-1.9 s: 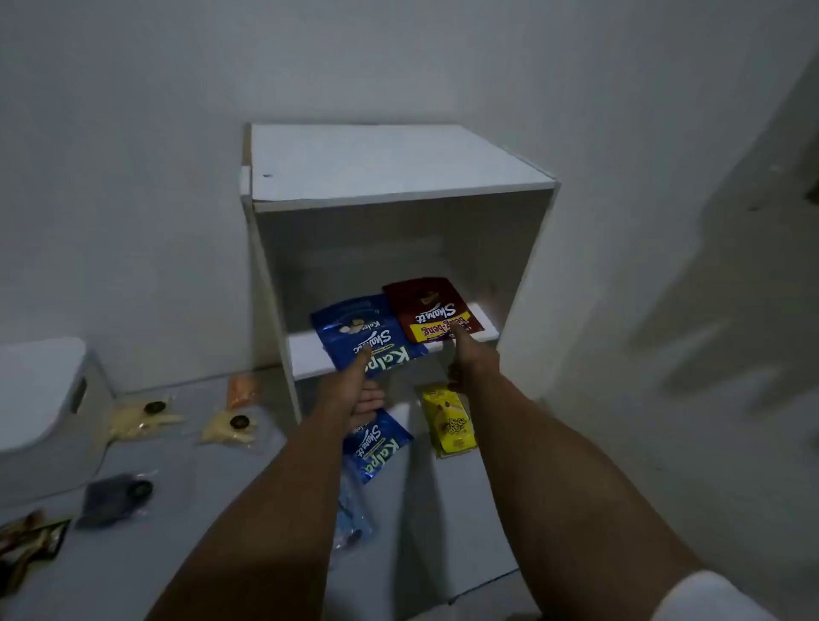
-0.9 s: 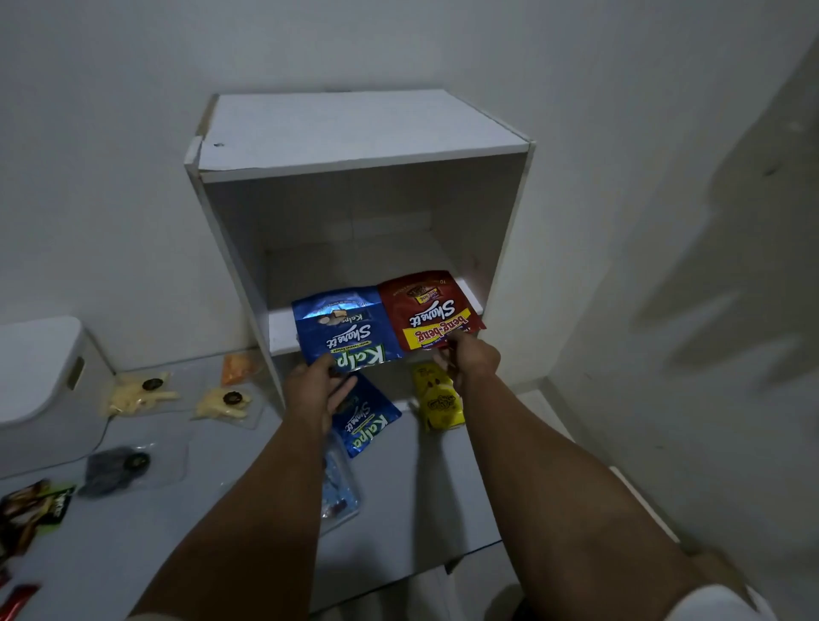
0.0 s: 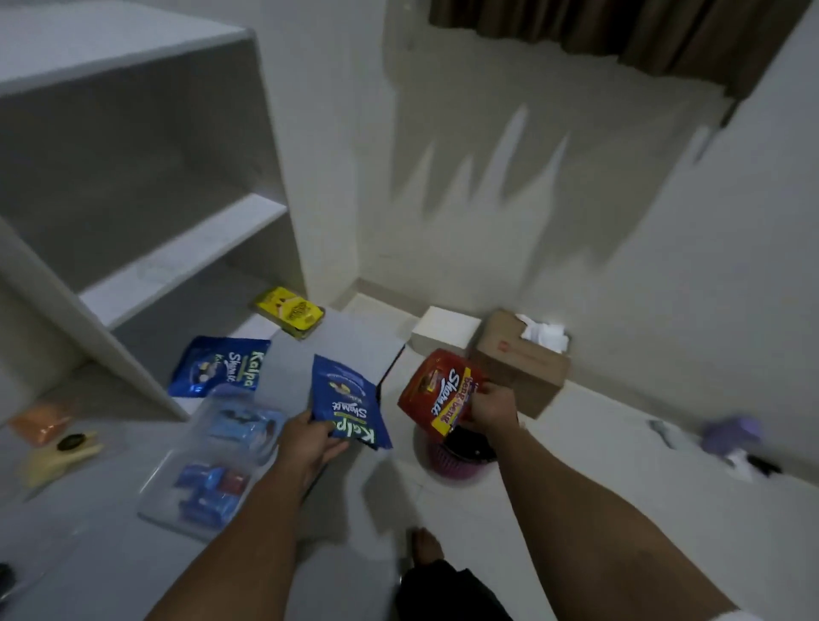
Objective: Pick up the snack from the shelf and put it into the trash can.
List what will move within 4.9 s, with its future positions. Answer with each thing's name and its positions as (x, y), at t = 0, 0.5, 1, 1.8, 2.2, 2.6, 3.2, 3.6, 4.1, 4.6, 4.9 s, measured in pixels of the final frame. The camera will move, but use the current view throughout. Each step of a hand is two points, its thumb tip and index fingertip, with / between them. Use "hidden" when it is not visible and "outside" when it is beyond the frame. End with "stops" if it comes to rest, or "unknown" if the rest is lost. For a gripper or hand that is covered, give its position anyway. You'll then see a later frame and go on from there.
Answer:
blue Kalpa snack pouch: (347, 402) (404, 443) (444, 447) (465, 421) stops
red Beng-Beng snack pouch: (439, 392) (494, 471) (497, 459) (454, 435) stops
blue Kalpa snack pouch: (220, 366) (220, 366) (220, 366) (220, 366) (220, 366) (220, 366) (220, 366) (226, 364) (230, 381) (227, 366) (234, 343)
left hand: (338, 428)/(338, 413) (409, 452)/(413, 440) (476, 403)/(477, 401) (479, 359)/(463, 363) (400, 348)/(377, 357) (302, 363)/(281, 365) (251, 352)/(226, 357) (232, 359)/(191, 374) (243, 366)/(198, 397) (221, 374)/(188, 388) (220, 359)/(202, 373)
right hand: (466, 399)/(465, 404) (527, 473)/(527, 474) (541, 403)/(539, 405) (510, 356)/(511, 364) (439, 335)/(436, 334) (375, 331)/(371, 327) (323, 313)/(324, 312) (283, 305)/(304, 300) (286, 313)/(302, 299) (277, 321)/(303, 302) (280, 318)/(293, 319)

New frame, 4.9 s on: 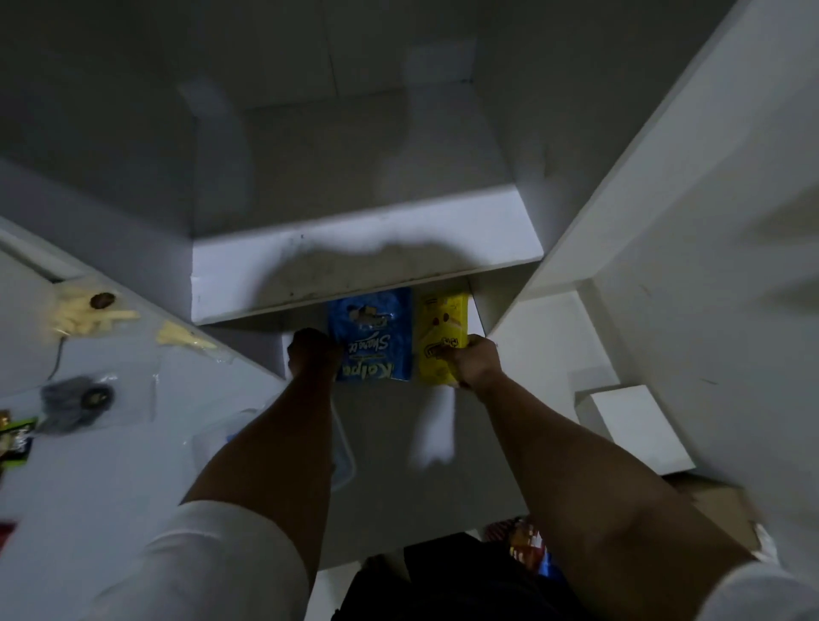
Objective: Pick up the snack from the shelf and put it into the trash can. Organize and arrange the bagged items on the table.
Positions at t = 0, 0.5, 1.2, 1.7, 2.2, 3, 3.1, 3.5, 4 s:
blue Kalpa snack pouch: (371, 335) (392, 381) outside outside outside hidden hidden hidden hidden
yellow snack packet: (442, 338) (492, 399) outside outside hidden hidden hidden hidden hidden
left hand: (343, 351)/(320, 348) (376, 366)/(369, 370) outside outside outside outside outside outside (68, 341)/(60, 325)
right hand: (430, 355)/(448, 356) (485, 440)/(494, 434) outside outside outside outside outside (70, 519)/(66, 520) (110, 314)/(121, 313)

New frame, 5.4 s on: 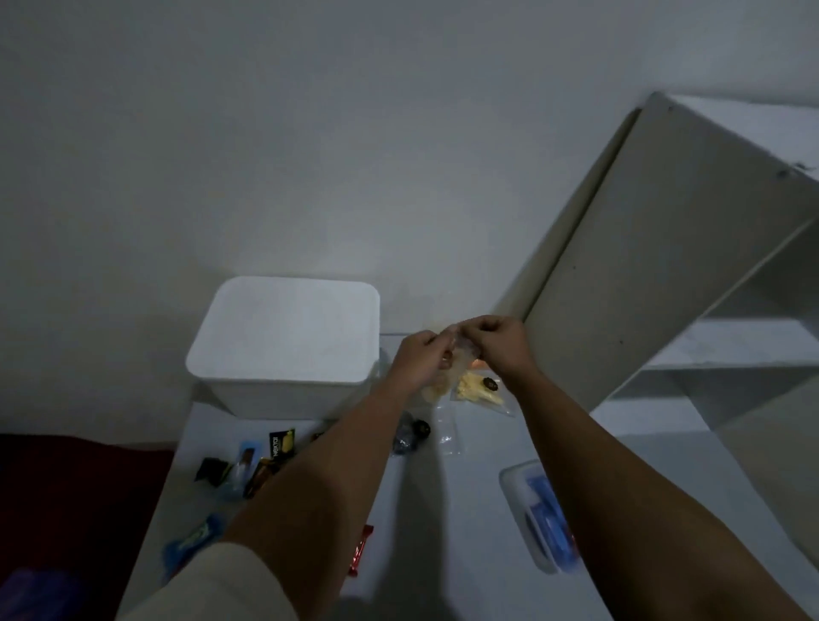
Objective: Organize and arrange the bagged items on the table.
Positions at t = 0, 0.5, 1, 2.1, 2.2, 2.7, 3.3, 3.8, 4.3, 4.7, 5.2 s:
clear bag of yellow snack sticks: (444, 373) (428, 418) (425, 403) (420, 410) (415, 409) (410, 406) (416, 405) (448, 431) (514, 431) (539, 424) (547, 425)
left hand: (453, 328)/(452, 353) (424, 393)/(419, 413) (431, 356)/(428, 355) (417, 339)/(416, 344) (417, 339)/(415, 344) (416, 337)/(413, 341) (393, 328)/(406, 344) (460, 369)/(461, 375) (527, 377)/(523, 377) (550, 372)/(556, 381) (559, 368)/(559, 383)
right hand: (463, 329)/(458, 335) (464, 392)/(451, 393) (458, 363)/(450, 370) (466, 347)/(463, 353) (461, 346)/(463, 357) (442, 348)/(443, 351) (467, 348)/(457, 353) (488, 380)/(485, 387) (560, 373)/(548, 379) (580, 374)/(567, 374) (581, 376)/(581, 381)

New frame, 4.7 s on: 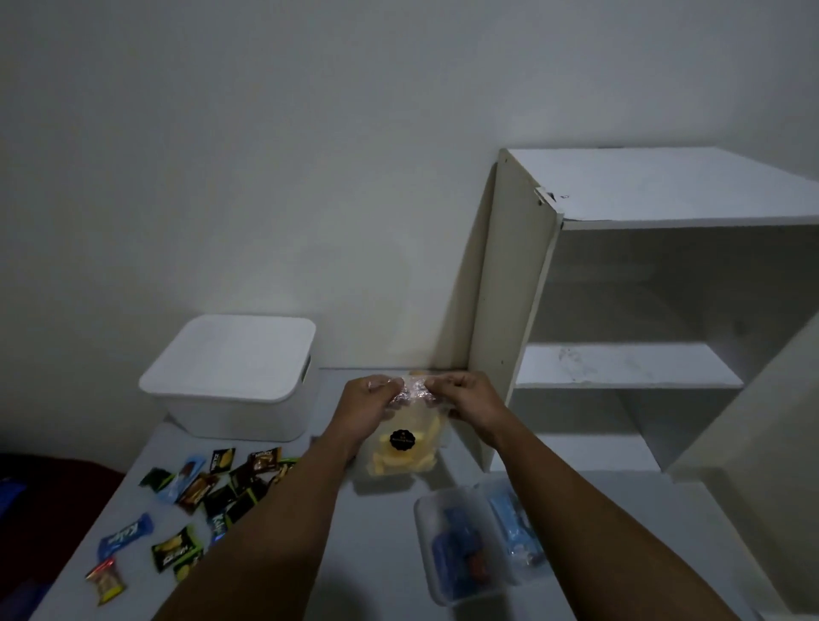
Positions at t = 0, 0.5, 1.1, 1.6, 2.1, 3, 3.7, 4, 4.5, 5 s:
clear bag of yellow snack sticks: (404, 434) (414, 434) (411, 433) (411, 434) (420, 440) (419, 445) (426, 441) (406, 462) (370, 471) (306, 479)
left hand: (400, 382)/(404, 390) (407, 378)/(412, 392) (390, 366)/(400, 384) (384, 370)/(392, 387) (408, 384)/(407, 399) (403, 388)/(409, 402) (386, 386)/(384, 414) (387, 390)/(401, 412) (375, 415)/(380, 437) (307, 442)/(301, 464)
right hand: (427, 384)/(424, 386) (425, 385)/(427, 390) (431, 379)/(433, 387) (439, 379)/(433, 385) (446, 390)/(451, 396) (436, 393)/(434, 397) (436, 397)/(432, 403) (406, 407)/(402, 416) (379, 406)/(379, 425) (315, 438)/(309, 452)

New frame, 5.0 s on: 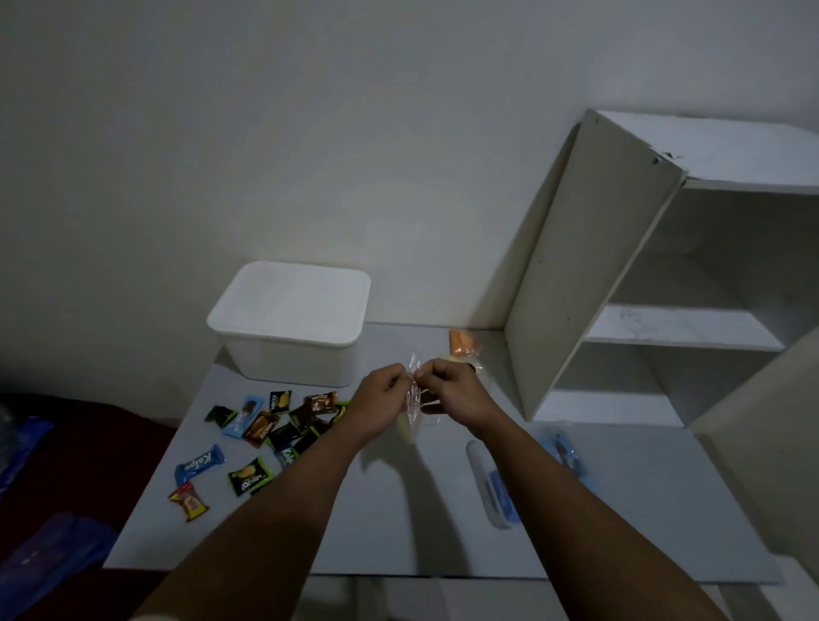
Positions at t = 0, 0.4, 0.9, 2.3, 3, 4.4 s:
clear bag of yellow snack sticks: (411, 410) (365, 426) (358, 411) (396, 309) (387, 304) (381, 310)
left hand: (407, 378)/(404, 397) (378, 370)/(375, 394) (366, 380)/(367, 402) (393, 321)/(383, 325) (375, 320)/(373, 319) (395, 369)/(389, 389)
right hand: (418, 374)/(416, 385) (389, 386)/(385, 388) (379, 404)/(377, 396) (411, 321)/(408, 313) (395, 313)/(400, 310) (403, 385)/(402, 388)

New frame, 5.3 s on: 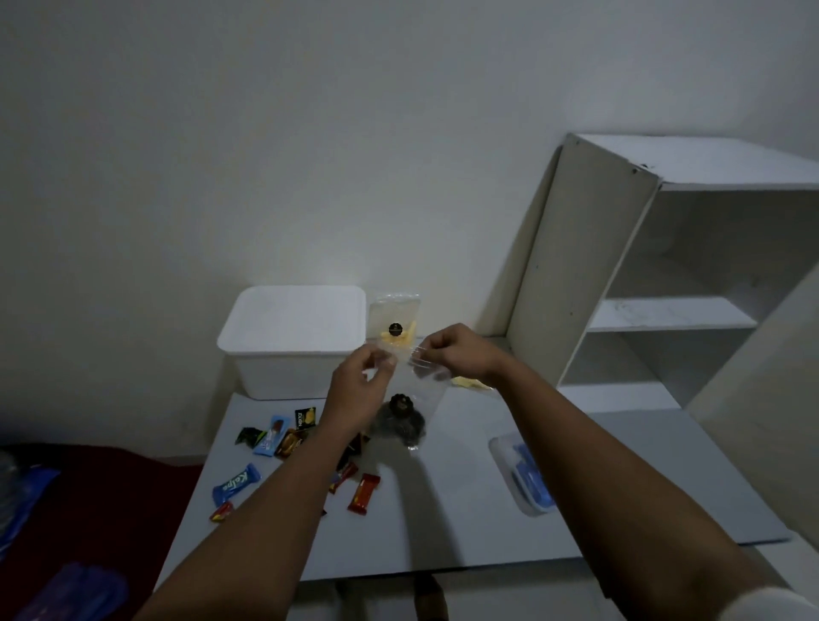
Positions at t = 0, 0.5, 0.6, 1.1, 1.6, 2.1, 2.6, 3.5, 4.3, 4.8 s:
clear bag of dark snacks: (406, 406) (398, 409) (397, 410) (398, 405) (401, 408) (404, 413) (401, 403) (414, 399) (453, 394) (448, 333)
left hand: (391, 359)/(393, 360) (379, 348)/(382, 367) (376, 348)/(377, 367) (378, 346)/(384, 356) (381, 348)/(392, 364) (391, 347)/(394, 371) (377, 340)/(378, 369) (381, 338)/(393, 366) (430, 397)/(436, 396) (436, 346)/(429, 335)
right hand: (417, 354)/(415, 365) (413, 351)/(414, 353) (416, 348)/(416, 351) (416, 342)/(420, 348) (414, 346)/(416, 351) (408, 360)/(411, 361) (423, 346)/(424, 350) (431, 336)/(425, 345) (474, 375)/(470, 375) (456, 331)/(454, 335)

